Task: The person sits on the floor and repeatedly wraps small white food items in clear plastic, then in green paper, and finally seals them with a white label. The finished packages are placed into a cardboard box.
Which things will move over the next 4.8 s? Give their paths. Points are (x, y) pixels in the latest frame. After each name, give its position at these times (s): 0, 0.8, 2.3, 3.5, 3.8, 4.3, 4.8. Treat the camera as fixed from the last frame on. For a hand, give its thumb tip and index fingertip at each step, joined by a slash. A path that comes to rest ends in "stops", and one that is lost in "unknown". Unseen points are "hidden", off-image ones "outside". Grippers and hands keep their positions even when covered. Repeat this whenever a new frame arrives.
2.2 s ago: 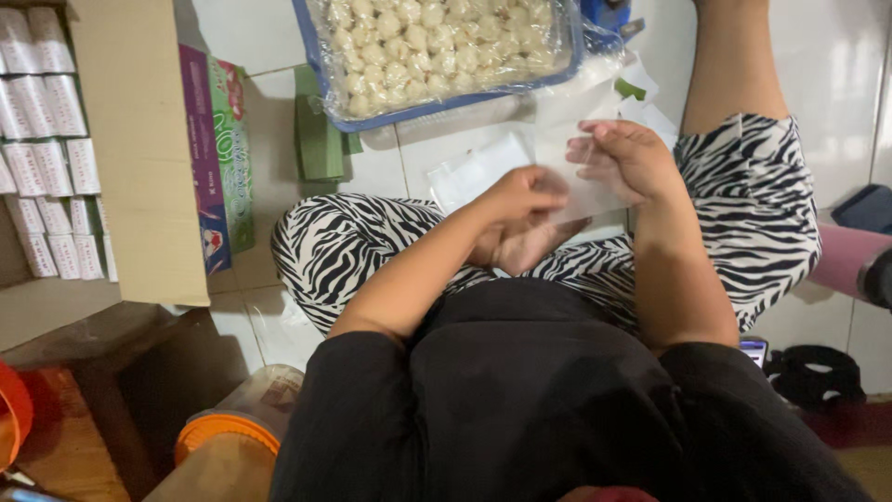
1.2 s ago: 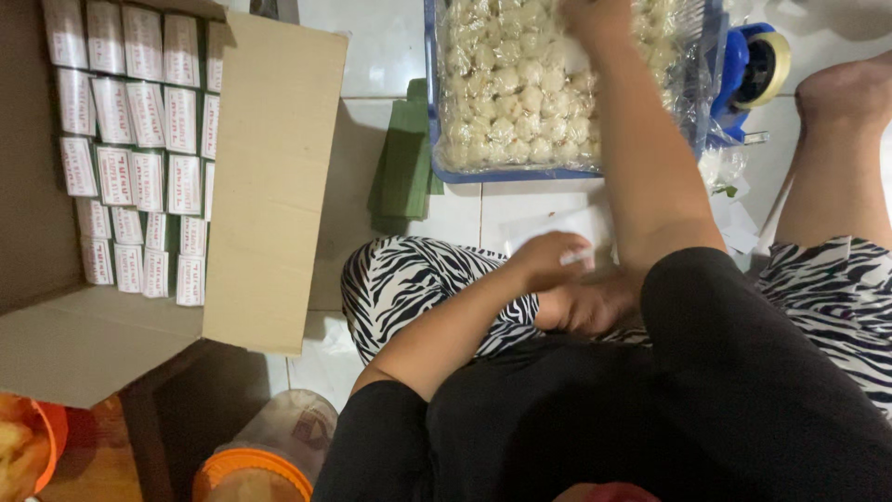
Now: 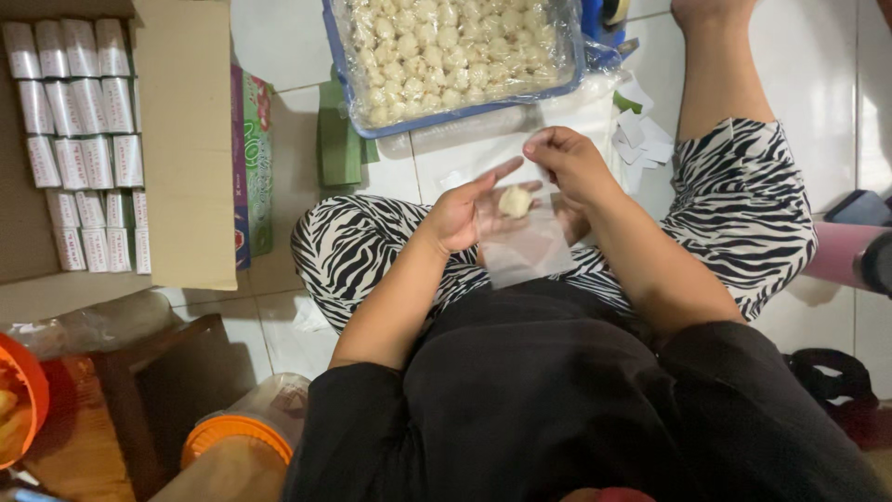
clear plastic wrapping sheet: (521, 230) (519, 183) (521, 182) (508, 180) (501, 181) (514, 154) (506, 162)
small white food ball: (514, 202) (515, 202) (523, 197) hidden hidden (518, 158) (509, 164)
left hand: (487, 167)/(520, 156) (487, 175)/(523, 163) (527, 209)/(525, 179) (498, 186)/(517, 164) (491, 172)/(507, 157) (352, 123)/(322, 112) (339, 117)/(312, 113)
right hand: (537, 143)/(534, 140) (536, 172)/(536, 164) (531, 178)/(531, 151) (543, 199)/(527, 178) (539, 205)/(525, 177) (522, 171)/(521, 149) (513, 175)/(519, 153)

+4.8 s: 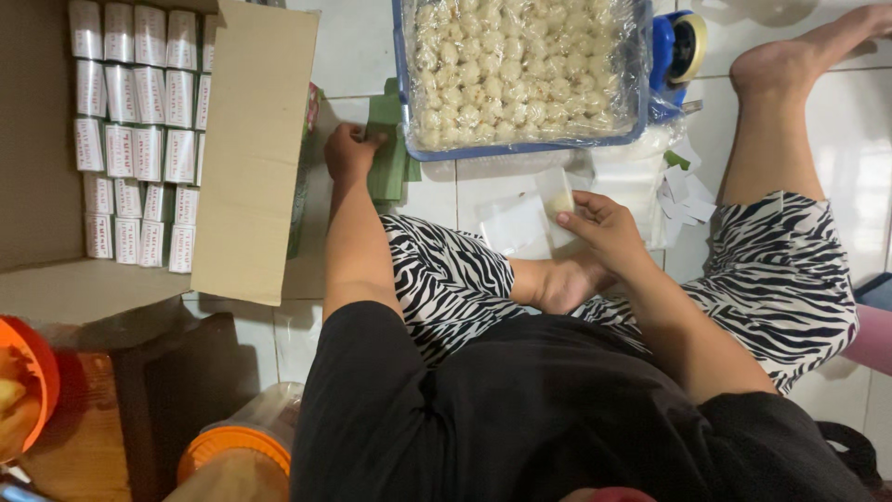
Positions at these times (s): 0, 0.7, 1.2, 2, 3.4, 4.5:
clear plastic wrapping sheet: (556, 204) (553, 203) (551, 208) (545, 178) (566, 210) hidden
green paper wrapper: (386, 146) (385, 138) (386, 140) (544, 197) (561, 240) (591, 236)
left hand: (388, 133)/(362, 125) (392, 143)/(365, 133) (382, 138)/(371, 133) (504, 181)/(540, 179) (558, 221)/(569, 214) (584, 249)/(585, 234)
right hand: (564, 219)/(570, 196) (559, 223)/(565, 201) (556, 225)/(563, 202) (550, 208)/(563, 181) (579, 283)/(556, 253) (597, 242)/(595, 227)

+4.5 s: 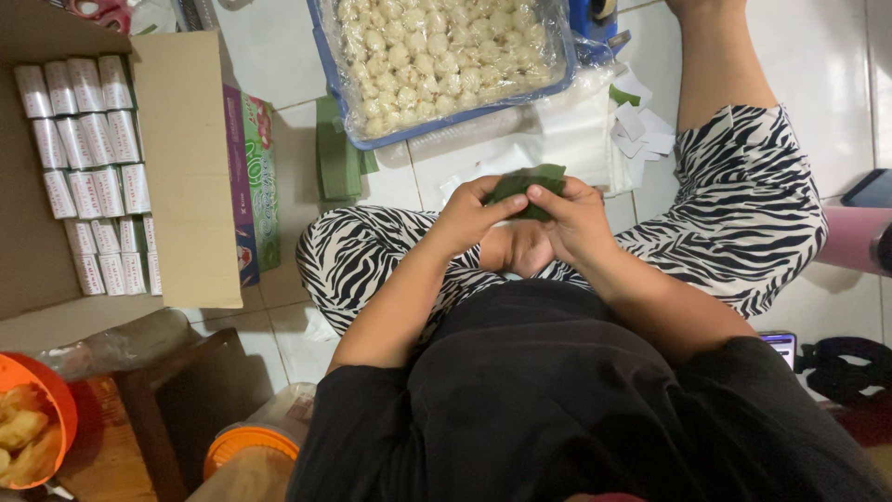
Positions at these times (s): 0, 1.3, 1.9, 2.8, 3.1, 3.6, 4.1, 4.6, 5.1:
green paper wrapper: (528, 188) (514, 183) (510, 189) (552, 151) (534, 171) (530, 170) (522, 177) (515, 184) (509, 188)
left hand: (523, 202)/(525, 187) (496, 181)/(507, 168) (505, 200)/(504, 175) (495, 158)/(493, 142) (492, 159)/(496, 135) (523, 179)/(512, 166) (517, 176)/(498, 145) (517, 187)/(512, 163) (509, 188)/(496, 160)
right hand: (535, 193)/(531, 178) (525, 202)/(514, 188) (523, 198)/(515, 175) (559, 156)/(555, 146) (545, 166)/(541, 165) (539, 174)/(535, 161) (538, 178)/(528, 170) (531, 186)/(524, 177) (622, 121)/(640, 102)

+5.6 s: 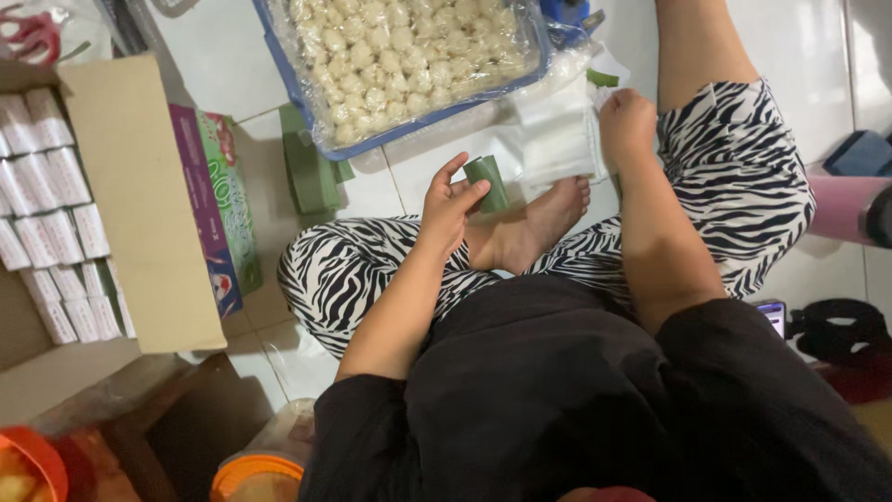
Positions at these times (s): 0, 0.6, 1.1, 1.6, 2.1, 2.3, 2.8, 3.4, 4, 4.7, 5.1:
green paper wrapper: (486, 184) (480, 178) (483, 178) (485, 178) (481, 177) (482, 177) (480, 177) (490, 190) (494, 182) (492, 192) (489, 208)
white label with red print: hidden (506, 168) (497, 175) (493, 178) (490, 177) (486, 177) (481, 179) (491, 193) (495, 191) (499, 190) hidden
left hand: (483, 186)/(467, 157) (475, 180)/(456, 148) (482, 182)/(456, 146) (483, 184)/(455, 144) (481, 181)/(454, 144) (482, 182)/(453, 144) (480, 181)/(458, 147) (492, 192)/(482, 174) (494, 192)/(484, 174) (489, 186)/(490, 177) (485, 187)/(490, 183)
right hand: (604, 96)/(607, 95) (515, 165)/(514, 165) (505, 173)/(510, 168) (499, 175)/(507, 167) (503, 178)/(504, 170) (500, 179)/(501, 172) (501, 177)/(496, 163) (504, 200)/(503, 182) (508, 185)/(514, 142) (510, 217)/(513, 199) (511, 215)/(496, 198)

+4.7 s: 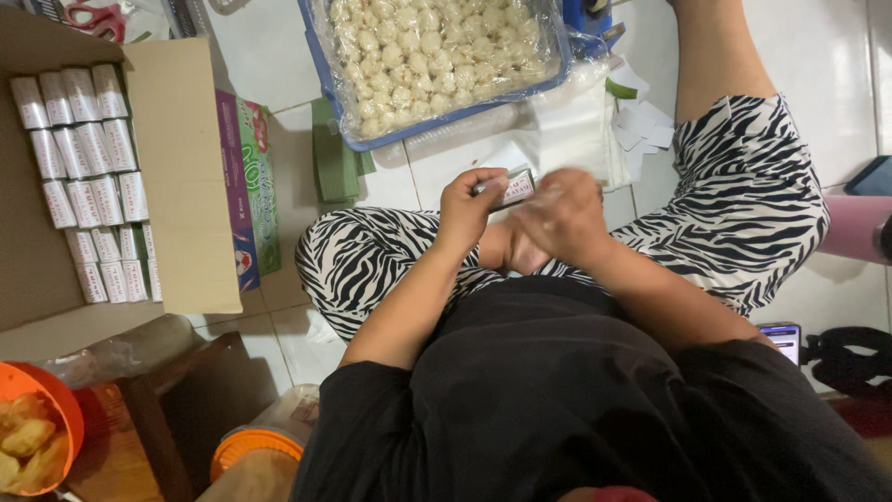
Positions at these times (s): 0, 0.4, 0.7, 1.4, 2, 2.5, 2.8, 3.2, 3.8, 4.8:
green paper wrapper: (506, 188) (501, 200) (504, 197) (501, 188) (500, 181) (489, 169) (502, 170) (506, 183) (501, 178) (500, 187)
left hand: (503, 182)/(505, 173) (499, 182)/(505, 179) (508, 212)/(505, 183) (500, 196)/(490, 165) (497, 187)/(487, 155) (486, 175)/(474, 147) (497, 176)/(488, 154) (506, 189)/(503, 169) (499, 187)/(493, 169) (496, 202)/(489, 173)
right hand: (521, 209)/(525, 191) (521, 207)/(508, 188) (522, 203)/(517, 182) (618, 19)/(625, 13) (609, 31)/(615, 35) (622, 53)/(636, 43) (527, 175)/(563, 107) (518, 182)/(557, 107) (543, 177)/(548, 159) (509, 200)/(532, 148)

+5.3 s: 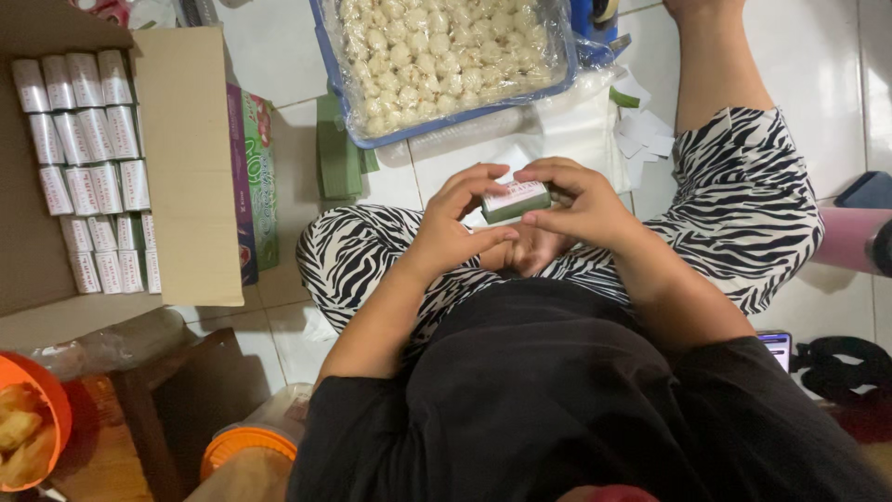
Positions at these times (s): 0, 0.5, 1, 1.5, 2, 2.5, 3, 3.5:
green paper wrapper: (516, 202) (507, 206) (75, 171) hidden hidden hidden hidden hidden
white label with red print: (514, 194) (507, 207) (73, 173) hidden hidden hidden hidden hidden
clear plastic wrapping sheet: hidden hidden hidden hidden (574, 135) (575, 135) (578, 146) (615, 116)
left hand: (509, 231)/(505, 190) (506, 232)/(507, 178) (121, 181)/(60, 165) (169, 230)/(147, 222) (163, 232)/(156, 223) (140, 199)/(132, 216) (525, 169)/(518, 155) (580, 169)/(567, 147)
right hand: (530, 219)/(521, 178) (521, 227)/(526, 175) (521, 186)/(521, 137) (537, 162)/(540, 118) (587, 142)/(607, 117) (574, 125)/(608, 118) (592, 123)/(601, 130) (637, 108)/(627, 109)

